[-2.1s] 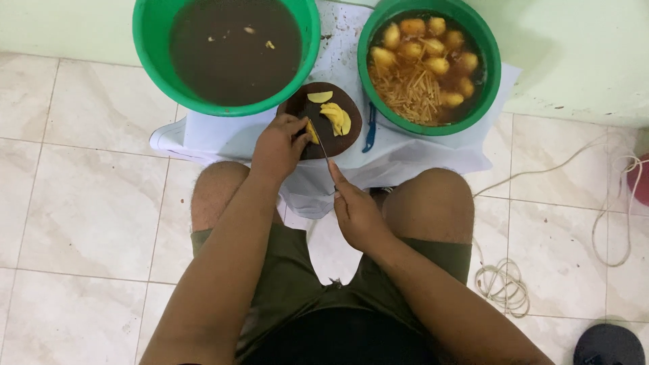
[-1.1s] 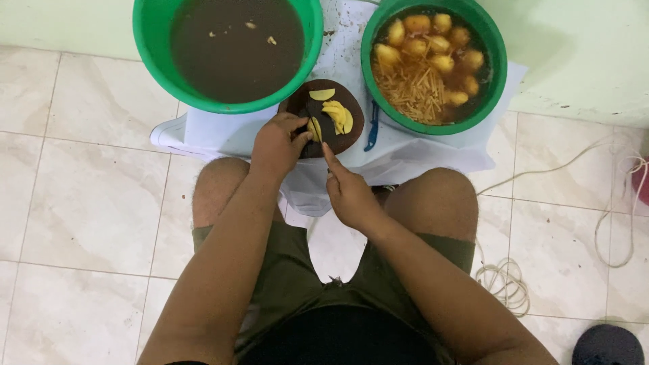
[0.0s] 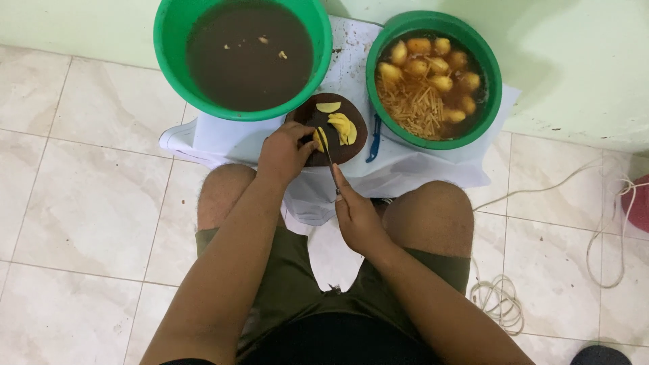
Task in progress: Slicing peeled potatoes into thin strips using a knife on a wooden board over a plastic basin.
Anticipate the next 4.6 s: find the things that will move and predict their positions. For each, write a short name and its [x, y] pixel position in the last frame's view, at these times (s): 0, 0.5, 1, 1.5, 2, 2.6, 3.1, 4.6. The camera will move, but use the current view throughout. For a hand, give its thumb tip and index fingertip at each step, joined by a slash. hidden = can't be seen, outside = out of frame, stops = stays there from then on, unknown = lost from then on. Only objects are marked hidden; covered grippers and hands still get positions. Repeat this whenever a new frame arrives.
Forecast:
right hand: [343, 200]/[336, 170] [339, 197]/[333, 166] [335, 187]/[330, 156] [340, 193]/[333, 161] [349, 190]/[341, 161] [343, 200]/[336, 171] [339, 200]/[334, 169] [343, 192]/[336, 161]

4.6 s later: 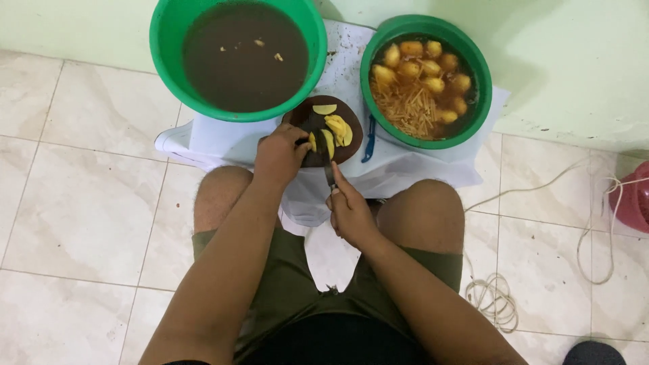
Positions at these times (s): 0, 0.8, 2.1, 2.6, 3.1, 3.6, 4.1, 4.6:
right hand: [339, 191]/[332, 161] [333, 199]/[328, 169] [328, 201]/[324, 170] [324, 196]/[322, 164] [334, 195]/[326, 165] [335, 195]/[327, 163] [338, 189]/[331, 160] [338, 189]/[330, 160]

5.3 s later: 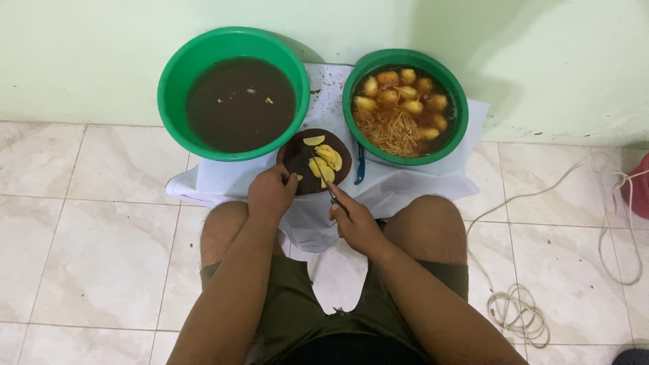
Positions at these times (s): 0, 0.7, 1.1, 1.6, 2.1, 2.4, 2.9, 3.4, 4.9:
kitchen knife with steel blade: [328, 188] [323, 194] [313, 197] [310, 193] [310, 196] [319, 192] [318, 198] [316, 196] [311, 191]
left hand: [292, 175]/[288, 183] [298, 183]/[293, 173] [294, 181]/[293, 175] [291, 180]/[289, 176] [292, 185]/[288, 181] [293, 180]/[286, 173] [295, 179]/[295, 169] [298, 179]/[295, 172] [297, 178]/[296, 176]
right hand: [339, 205]/[329, 182] [336, 215]/[326, 188] [330, 225]/[317, 198] [326, 223]/[315, 197] [323, 229]/[316, 198] [333, 221]/[323, 195] [332, 224]/[323, 199] [328, 225]/[320, 199] [321, 221]/[315, 195]

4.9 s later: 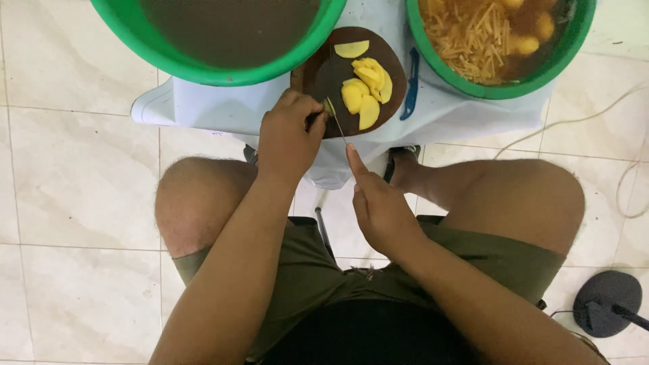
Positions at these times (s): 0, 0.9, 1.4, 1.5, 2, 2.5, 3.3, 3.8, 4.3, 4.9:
kitchen knife with steel blade: [345, 142] [347, 147] [347, 145] [346, 137] [347, 141] [345, 147] [343, 145] [344, 133] [374, 130] [372, 162]
left hand: [321, 115]/[320, 113] [320, 114]/[318, 111] [319, 115]/[318, 112] [318, 114]/[319, 111] [317, 115]/[319, 113] [318, 116]/[318, 111] [317, 114]/[316, 110] [320, 110]/[320, 108] [344, 121]/[365, 114] [356, 106]/[360, 87]
right hand: [359, 189]/[350, 148] [364, 188]/[353, 151] [368, 188]/[355, 153] [366, 180]/[352, 143] [367, 183]/[356, 144] [363, 190]/[351, 152] [359, 185]/[350, 148] [361, 169]/[348, 130] [388, 174]/[382, 152] [390, 202]/[378, 176]

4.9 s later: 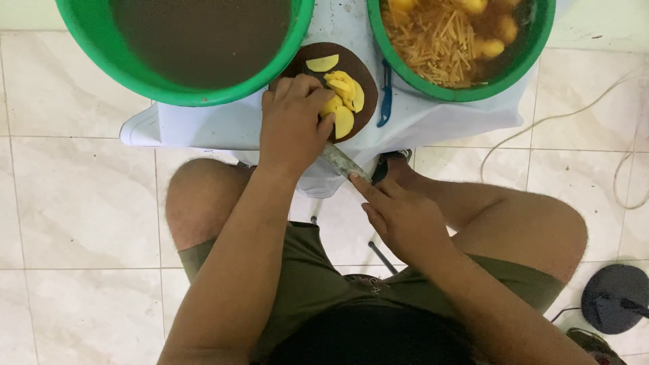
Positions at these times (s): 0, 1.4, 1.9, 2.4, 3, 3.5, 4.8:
kitchen knife with steel blade: [347, 167] [338, 163] [325, 155] [321, 152] [318, 139] [321, 154] [311, 145]
half-round potato slice: [331, 104] [288, 125] [298, 126] [300, 125] [297, 125] stops
left hand: [330, 115]/[331, 96] [285, 129]/[278, 127] [301, 134]/[290, 118] [300, 133]/[292, 118] [300, 133]/[292, 120] [297, 134]/[291, 120] [294, 137]/[288, 124]
right hand: [366, 205]/[353, 180] [354, 191]/[341, 156] [348, 196]/[332, 162] [347, 194]/[329, 160] [343, 179]/[325, 142] [347, 194]/[329, 161] [334, 184]/[317, 148]

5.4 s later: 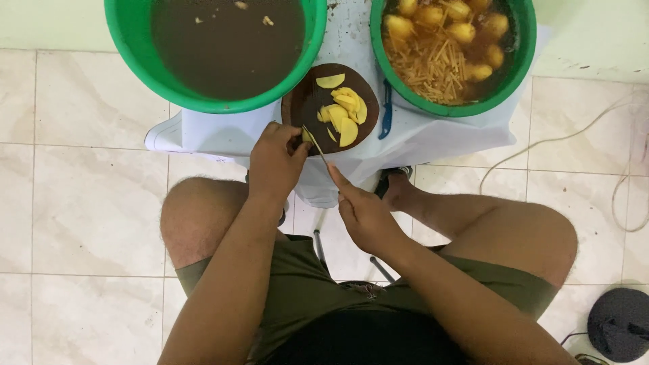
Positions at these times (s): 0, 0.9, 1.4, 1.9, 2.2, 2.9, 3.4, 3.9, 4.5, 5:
kitchen knife with steel blade: [326, 162] [326, 164] [320, 146] [325, 165] [319, 155] [335, 147] [358, 172] [364, 161] [373, 182] [353, 198]
left hand: [305, 144]/[299, 135] [304, 142]/[300, 132] [303, 141]/[299, 134] [301, 142]/[299, 136] [302, 143]/[299, 138] [323, 152]/[324, 134] [333, 132]/[329, 116] [345, 109]/[335, 100] [335, 94]/[336, 90] [345, 133]/[346, 111]
right hand: [347, 200]/[333, 167] [348, 200]/[335, 171] [338, 182]/[326, 149] [343, 197]/[331, 166] [337, 191]/[326, 158] [349, 179]/[339, 158] [373, 206]/[364, 180] [374, 196]/[369, 172] [390, 223]/[380, 195] [372, 231]/[359, 205]

